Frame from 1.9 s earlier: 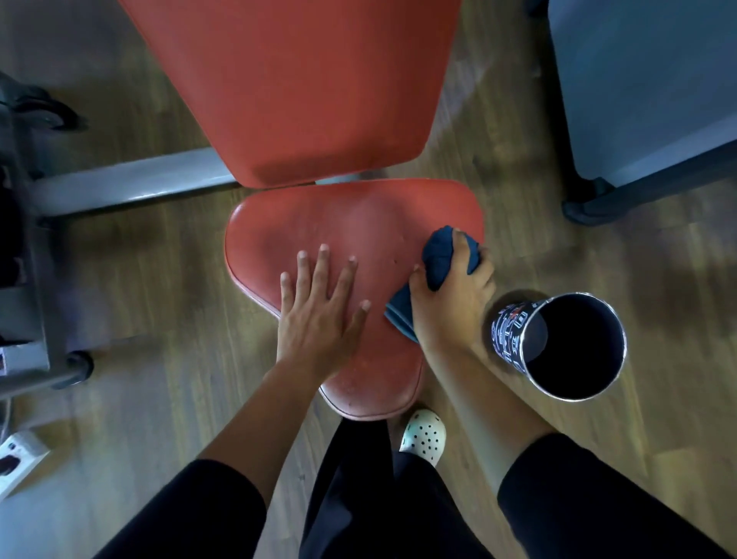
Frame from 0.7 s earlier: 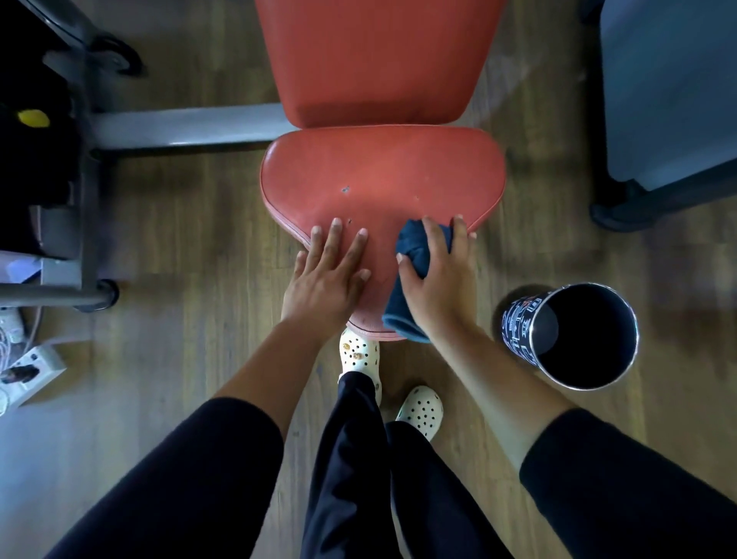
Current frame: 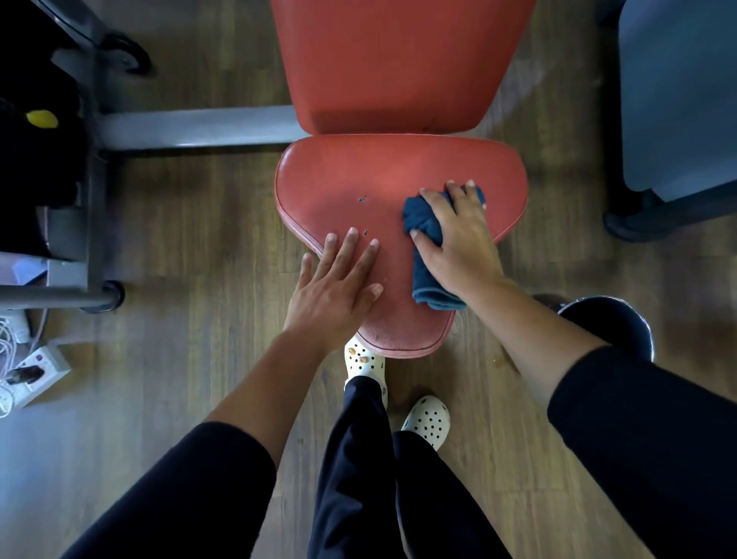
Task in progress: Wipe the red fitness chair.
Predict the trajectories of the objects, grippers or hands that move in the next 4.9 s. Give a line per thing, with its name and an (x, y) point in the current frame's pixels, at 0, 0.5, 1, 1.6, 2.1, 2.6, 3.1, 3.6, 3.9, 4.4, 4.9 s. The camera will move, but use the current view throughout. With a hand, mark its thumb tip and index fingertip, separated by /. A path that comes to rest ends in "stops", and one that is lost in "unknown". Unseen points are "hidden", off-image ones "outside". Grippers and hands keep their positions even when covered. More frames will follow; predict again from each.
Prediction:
blue cleaning cloth: (442, 248) (402, 230) (412, 220) (351, 222) (304, 187) (308, 211) (369, 295) (348, 251) (367, 272) (351, 238) (355, 209)
left hand: (377, 281)/(370, 236) (341, 238)/(332, 209) (437, 217)/(420, 184) (391, 225)/(353, 199) (344, 176)/(274, 162) (337, 188)/(260, 206) (409, 289)/(339, 276) (395, 246)/(342, 220) (408, 270)/(361, 236) (389, 245)/(373, 206) (381, 219)/(382, 185)
right hand: (416, 229)/(426, 189) (398, 172)/(401, 140) (463, 194)/(467, 162) (426, 189)/(459, 158) (411, 194)/(456, 154) (412, 191)/(419, 158) (411, 192)/(418, 158) (414, 190)/(418, 155) (414, 188)/(418, 155) (417, 189)/(419, 157) (425, 186)/(431, 151)

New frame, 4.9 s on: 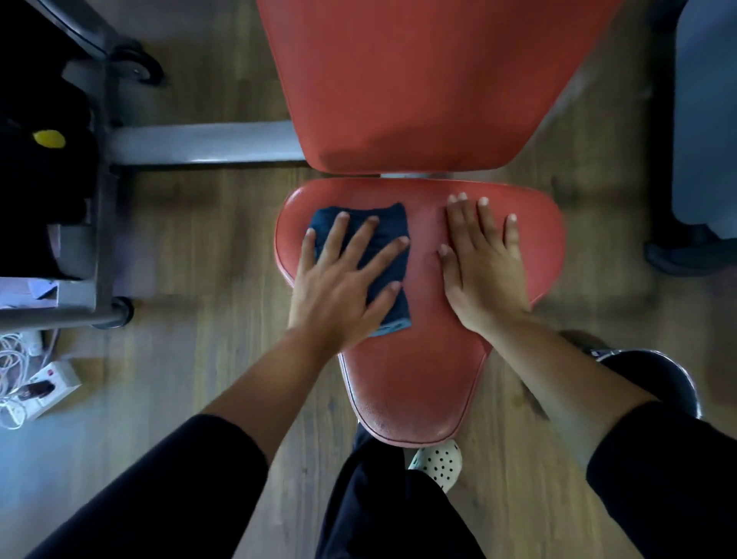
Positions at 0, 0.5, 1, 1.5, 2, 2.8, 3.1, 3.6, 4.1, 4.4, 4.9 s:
blue cleaning cloth: (363, 267) (427, 246) (436, 228) (424, 230) (412, 280) (433, 306) (433, 311) (417, 306) (412, 306) (418, 303) hidden
left hand: (393, 281)/(395, 240) (469, 258)/(475, 210) (471, 237)/(482, 189) (450, 236)/(459, 199) (421, 301)/(442, 257) (457, 331)/(463, 279) (426, 315)/(427, 267) (398, 287)/(360, 304) (398, 288)/(372, 298) (393, 280)/(353, 288) unknown
right hand: (444, 244)/(453, 201) (502, 243)/(518, 202) (532, 252)/(549, 208) (539, 258)/(558, 207) (539, 265)/(561, 209) (537, 266)/(559, 211) (488, 277)/(503, 268) (426, 284)/(470, 291) (436, 287)/(454, 279) (457, 286)/(480, 277) unknown

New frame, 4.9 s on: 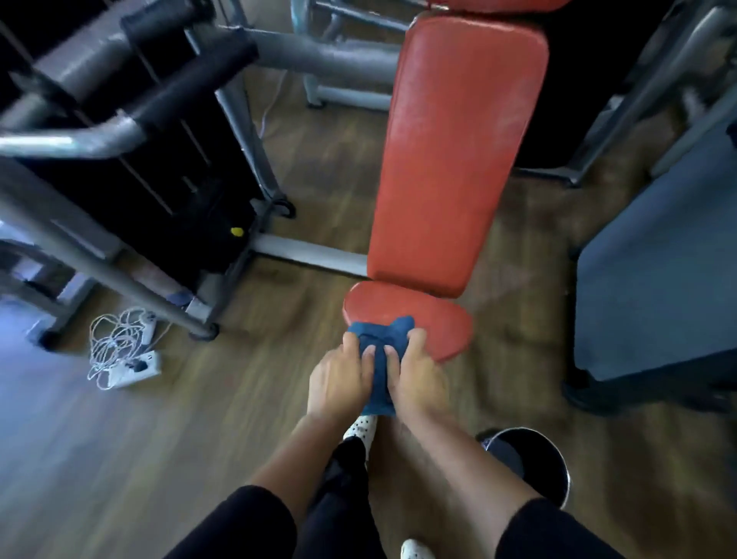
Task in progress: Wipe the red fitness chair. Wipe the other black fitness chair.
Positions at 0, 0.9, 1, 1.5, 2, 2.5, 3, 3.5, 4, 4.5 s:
blue cleaning cloth: (381, 363) outside outside outside outside outside outside outside outside outside
left hand: (368, 341)/(355, 348) outside outside outside outside outside outside outside outside outside
right hand: (390, 342)/(406, 337) outside outside outside outside outside outside outside outside outside

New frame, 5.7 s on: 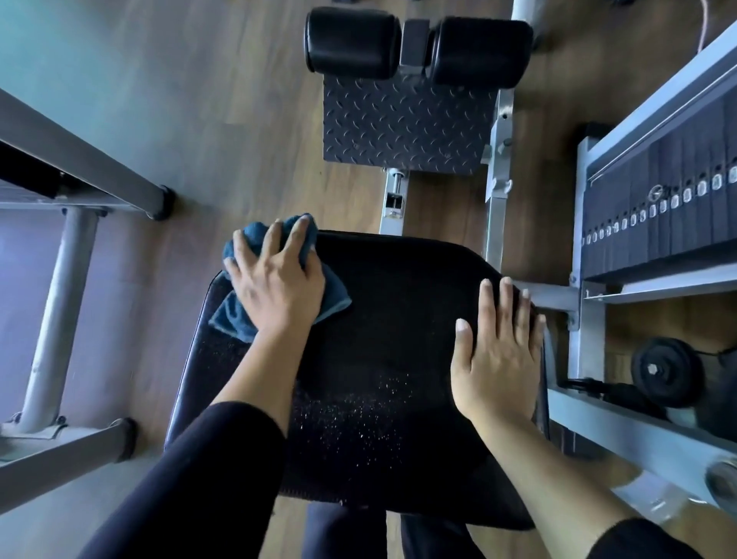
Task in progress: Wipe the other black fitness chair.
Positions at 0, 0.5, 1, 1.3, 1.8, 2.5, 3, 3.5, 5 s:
blue cleaning cloth: (280, 282) (274, 295) (332, 287) (428, 328) (398, 309) (295, 254) (303, 254) (215, 338) (318, 394)
left hand: (307, 249)/(300, 223) (310, 263)/(304, 233) (373, 262)/(369, 232) (472, 326)/(489, 295) (438, 298)/(449, 267) (337, 214)/(325, 220) (343, 220)/(331, 223) (241, 304)/(211, 280) (365, 367)/(355, 327)
right hand: (467, 318)/(491, 282) (467, 319)/(491, 284) (477, 337)/(500, 294) (501, 356)/(521, 309) (487, 335)/(503, 292) (425, 253)/(435, 234) (439, 260)/(459, 232) (356, 308)/(372, 261) (496, 386)/(507, 334)

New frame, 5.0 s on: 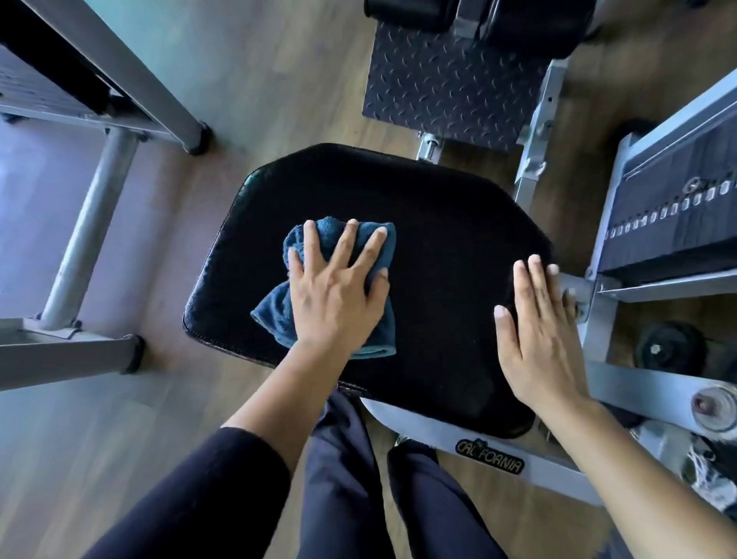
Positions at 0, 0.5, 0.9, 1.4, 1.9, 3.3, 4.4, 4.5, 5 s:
blue cleaning cloth: (332, 288) (326, 251) (324, 267) (421, 256) (424, 251) (525, 251) (496, 329) (491, 368) (430, 363)
left hand: (380, 269)/(377, 233) (362, 233)/(359, 198) (353, 255)/(362, 220) (469, 254)/(469, 214) (354, 175)/(359, 146) (407, 177)/(414, 152) (354, 270)/(351, 219) (349, 294)/(344, 239) (319, 392)/(315, 285)
right hand: (502, 306)/(521, 265) (502, 299)/(524, 259) (493, 245)/(515, 205) (512, 250)/(528, 218) (383, 235)/(414, 198) (529, 207)/(564, 223) (487, 322)/(538, 295) (461, 364)/(505, 319) (358, 406)/(381, 328)

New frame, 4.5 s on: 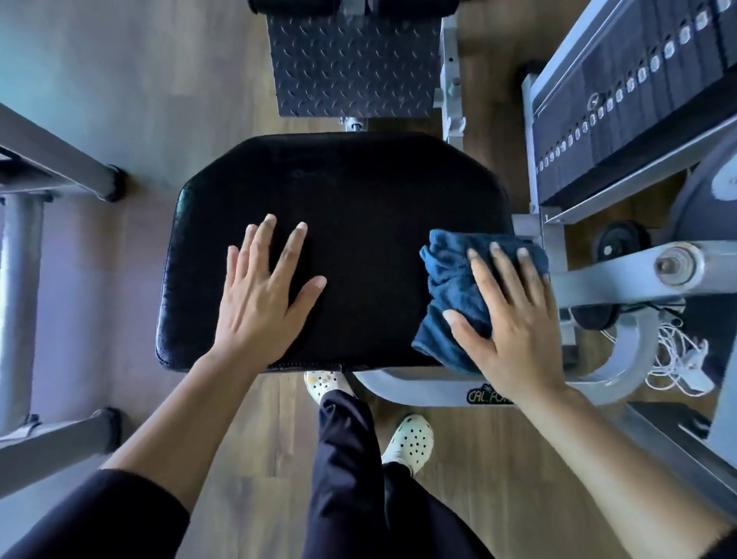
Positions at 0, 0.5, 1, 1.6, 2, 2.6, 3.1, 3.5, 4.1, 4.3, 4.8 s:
blue cleaning cloth: (478, 300) (421, 315) (470, 315) (304, 323) (391, 268) (362, 221) (377, 232) (376, 215) (390, 209) (393, 215) (340, 194)
left hand: (323, 274)/(300, 223) (323, 380)/(285, 278) (324, 378)/(285, 280) (239, 388)/(201, 293) (242, 298)/(219, 244) (276, 207)/(265, 168) (262, 202)/(262, 162) (263, 202)/(262, 162) (261, 203)/(261, 163) (263, 203)/(261, 162) (231, 215)/(214, 179)
right hand: (450, 305)/(476, 251) (365, 381)/(364, 298) (429, 364)/(432, 296) (271, 380)/(255, 312) (340, 272)/(373, 209) (304, 218)/(342, 163) (338, 239)/(360, 187) (335, 220)/(358, 170) (350, 217)/(374, 164) (348, 226)/(374, 173) (293, 197)/(312, 151)

